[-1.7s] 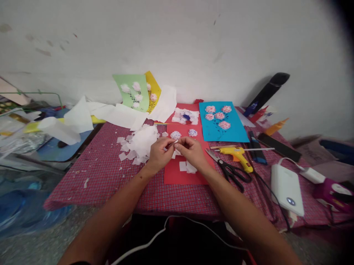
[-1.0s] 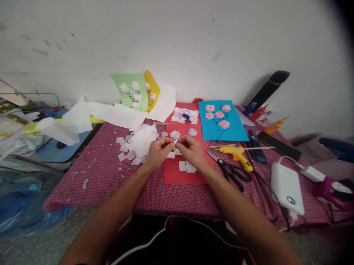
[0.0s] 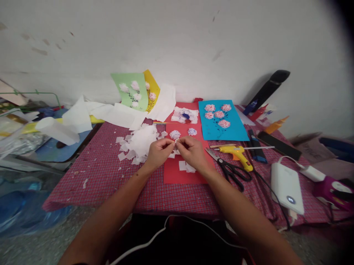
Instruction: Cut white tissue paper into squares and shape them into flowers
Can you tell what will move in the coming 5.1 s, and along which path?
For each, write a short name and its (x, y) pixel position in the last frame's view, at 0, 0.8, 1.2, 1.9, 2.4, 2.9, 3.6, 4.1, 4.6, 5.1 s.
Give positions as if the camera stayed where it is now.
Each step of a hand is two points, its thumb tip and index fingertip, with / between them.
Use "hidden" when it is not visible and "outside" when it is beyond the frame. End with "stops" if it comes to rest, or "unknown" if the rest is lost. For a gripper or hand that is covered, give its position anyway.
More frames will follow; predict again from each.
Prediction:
layered white tissue square: (175, 144) (175, 144) (175, 144) (175, 145) (176, 145) (178, 144) (181, 140) (180, 140) (176, 142) (176, 143)
thin white tissue square: hidden hidden hidden hidden hidden (170, 145) (172, 155) (172, 163) stops
left hand: (175, 144)/(176, 146) (174, 143)/(174, 146) (175, 143)/(174, 145) (174, 142)/(173, 145) (175, 143)/(174, 146) (168, 144)/(167, 145) (172, 156)/(172, 157) (176, 148)/(178, 149) (175, 144)/(176, 142) (174, 144)/(176, 144)
right hand: (178, 144)/(178, 147) (177, 142)/(178, 147) (177, 142)/(178, 147) (177, 142)/(177, 146) (177, 142)/(178, 147) (181, 141)/(182, 144) (184, 138)/(187, 141) (183, 140)/(184, 143) (179, 144)/(178, 147) (179, 144)/(179, 148)

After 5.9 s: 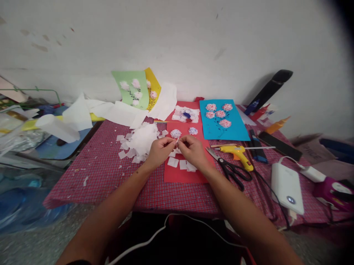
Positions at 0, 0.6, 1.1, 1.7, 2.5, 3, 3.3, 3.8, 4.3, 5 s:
thin white tissue square: hidden hidden hidden hidden (170, 143) (169, 145) (171, 151) (173, 163) stops
left hand: (176, 143)/(178, 143) (175, 142)/(176, 142) (176, 144)/(176, 142) (173, 140)/(173, 142) (168, 139)/(166, 139) (169, 142)/(167, 142) (174, 156)/(174, 158) (175, 144)/(176, 142) (174, 139)/(171, 143) (176, 144)/(178, 143)
right hand: (180, 143)/(179, 146) (178, 144)/(177, 146) (180, 143)/(178, 147) (179, 141)/(178, 145) (183, 139)/(186, 141) (182, 139)/(185, 140) (183, 138)/(185, 142) (182, 140)/(182, 142) (179, 144)/(179, 144) (180, 145)/(180, 147)

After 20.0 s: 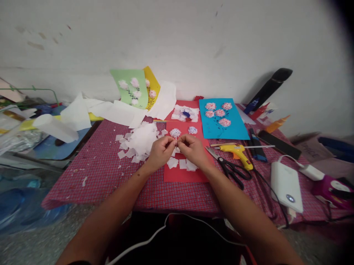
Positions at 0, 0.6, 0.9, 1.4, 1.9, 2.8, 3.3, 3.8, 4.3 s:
right hand: (180, 143)/(181, 147) (180, 144)/(181, 147) (180, 145)/(181, 147) (179, 143)/(181, 146) (180, 144)/(182, 147) (180, 144)/(183, 147) (182, 141)/(181, 140) (181, 141)/(181, 136) (179, 143)/(182, 140)

